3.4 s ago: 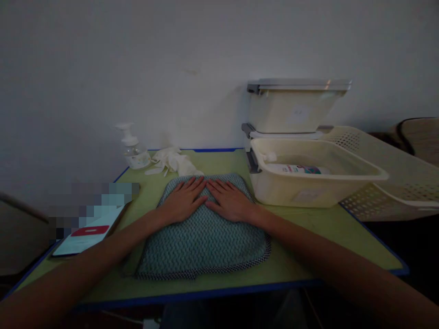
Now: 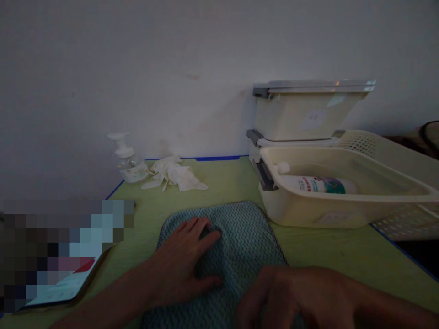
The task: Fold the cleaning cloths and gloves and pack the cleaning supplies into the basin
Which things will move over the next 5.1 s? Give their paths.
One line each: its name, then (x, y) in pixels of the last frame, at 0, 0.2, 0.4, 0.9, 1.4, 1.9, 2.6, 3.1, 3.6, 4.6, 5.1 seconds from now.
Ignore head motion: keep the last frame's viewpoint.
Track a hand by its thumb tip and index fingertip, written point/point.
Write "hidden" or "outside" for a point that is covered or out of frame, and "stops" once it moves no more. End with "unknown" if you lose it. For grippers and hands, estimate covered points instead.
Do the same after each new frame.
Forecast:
teal woven cleaning cloth: (216, 267) (215, 265) (212, 261) (209, 258) (213, 249) (212, 250) (210, 243) (209, 242) (208, 242) (210, 274) (212, 279)
left hand: (215, 280)/(221, 237) (213, 275)/(221, 238) (211, 249)/(218, 238) (200, 255)/(189, 254) (195, 222)/(191, 228) (187, 231)/(189, 231) (186, 212)/(190, 218) (185, 213)/(190, 216) (184, 214)/(186, 214) (167, 246)/(172, 241) (172, 243)/(173, 243)
right hand: outside (270, 307)/outside (246, 243)/(226, 242) (243, 231)/(242, 234) (241, 222)/(240, 224) (243, 225)/(241, 228) (245, 215)/(238, 216) (243, 216)/(236, 216) (243, 214)/(237, 214) (245, 242)/(243, 242) (253, 256)/(249, 255)

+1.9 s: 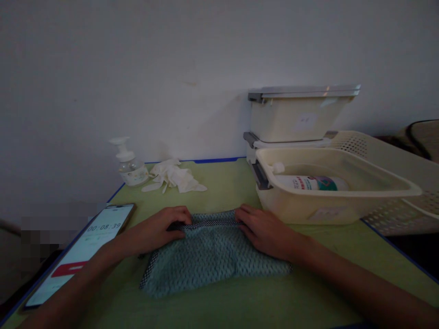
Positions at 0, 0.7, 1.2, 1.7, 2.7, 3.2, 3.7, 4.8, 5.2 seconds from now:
teal woven cleaning cloth: (211, 249) (210, 243) (209, 242) (208, 243) (210, 274) (213, 279) (210, 273) (211, 260) (210, 254)
left hand: (187, 231)/(190, 231) (186, 212)/(190, 218) (185, 213)/(190, 217) (184, 215)/(186, 214) (168, 245)/(173, 240) (173, 243)/(174, 242) (165, 250)/(165, 247) (162, 249)/(163, 242) (156, 246)/(160, 242)
right hand: (241, 224)/(239, 226) (243, 214)/(236, 216) (241, 215)/(234, 215) (241, 214)/(235, 213) (243, 239)/(241, 239) (251, 253)/(247, 251) (242, 240)/(246, 235) (240, 225)/(242, 228) (245, 223)/(241, 229)

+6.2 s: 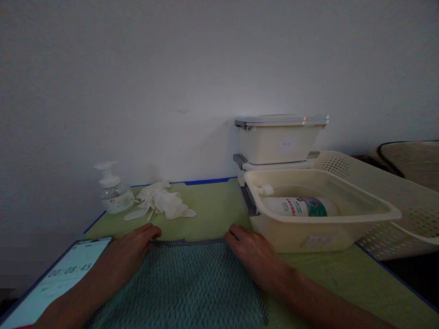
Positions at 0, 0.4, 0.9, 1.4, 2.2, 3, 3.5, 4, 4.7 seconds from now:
teal woven cleaning cloth: (189, 283) (183, 280) (187, 274) (189, 274) (185, 282) (179, 281) (179, 281) (179, 280) (185, 270)
left hand: (151, 240)/(160, 238) (193, 279)/(201, 253) (196, 291)/(208, 249) (187, 268)/(194, 235) (183, 262)/(191, 235) outside/(255, 327) outside/(254, 314) outside/(245, 300) (206, 271)/(207, 241)
right hand: (238, 241)/(229, 245) (206, 300)/(201, 262) (202, 326)/(204, 257) (216, 285)/(213, 245) (232, 253)/(224, 256) (226, 255)/(223, 258) (227, 252)/(224, 256) (227, 267)/(209, 265) (217, 260)/(214, 239)

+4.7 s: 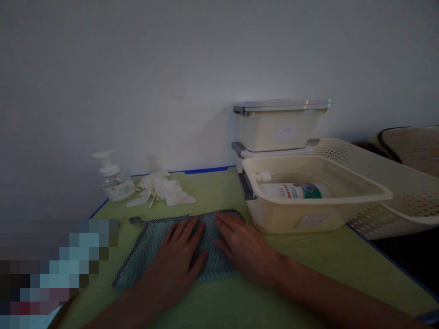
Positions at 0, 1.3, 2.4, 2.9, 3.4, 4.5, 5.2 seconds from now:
teal woven cleaning cloth: (187, 249) (185, 243) (202, 222) (204, 221) (203, 222) (201, 224) (201, 226)
left hand: (206, 250)/(206, 224) (169, 254)/(170, 226) (220, 232)/(220, 208) (197, 243)/(197, 222) (188, 235)/(184, 204) (191, 228)/(197, 233) (182, 242)/(187, 237)
right hand: (216, 240)/(213, 222) (224, 260)/(223, 260) (217, 238)/(216, 219) (208, 269)/(198, 253) (206, 273)/(194, 263) (207, 273)/(192, 262) (209, 268)/(196, 264)

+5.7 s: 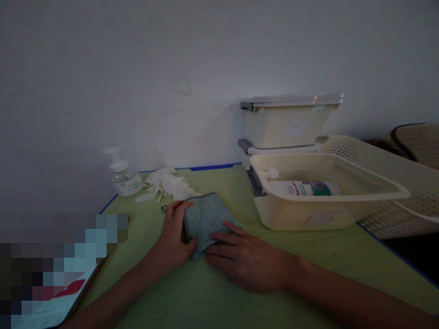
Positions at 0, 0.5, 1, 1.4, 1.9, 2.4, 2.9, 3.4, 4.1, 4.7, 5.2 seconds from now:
teal woven cleaning cloth: (208, 223) (207, 223) (207, 224) (207, 223) (207, 237) (210, 241) (213, 241) stops
left hand: (189, 236)/(194, 206) (192, 236)/(201, 213) (204, 241)/(203, 212) (203, 240)/(202, 211) (193, 253)/(205, 220) unknown
right hand: (218, 264)/(208, 262) (218, 267)/(210, 263) (216, 265)/(208, 237) (232, 237)/(230, 236) (231, 264)/(230, 265) (224, 252)/(216, 252) (218, 263)/(208, 240) (219, 263)/(212, 221) (218, 262)/(217, 216) (232, 296)/(208, 259) (235, 269)/(217, 263)

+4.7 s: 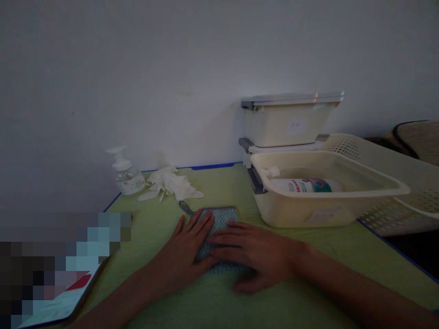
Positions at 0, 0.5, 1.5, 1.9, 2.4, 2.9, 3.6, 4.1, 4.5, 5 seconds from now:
teal woven cleaning cloth: (215, 238) (216, 238) (218, 243) (211, 256) (227, 259) (207, 245) (212, 230) stops
left hand: (217, 254)/(214, 219) (217, 255)/(215, 219) (216, 260)/(216, 221) (204, 241)/(220, 232) (200, 213)/(210, 210) (194, 219)/(191, 207) (202, 233)/(207, 232) (215, 251)/(216, 254) (213, 242)/(215, 257) (210, 244)/(212, 252)
right hand: (234, 290)/(210, 255) (236, 264)/(219, 259) (229, 266)/(227, 264) (241, 266)/(226, 264) (235, 220)/(229, 215) (220, 270)/(217, 260) (226, 256)/(226, 253) (229, 252)/(226, 251) (224, 257)/(221, 259) (220, 262)/(223, 263)

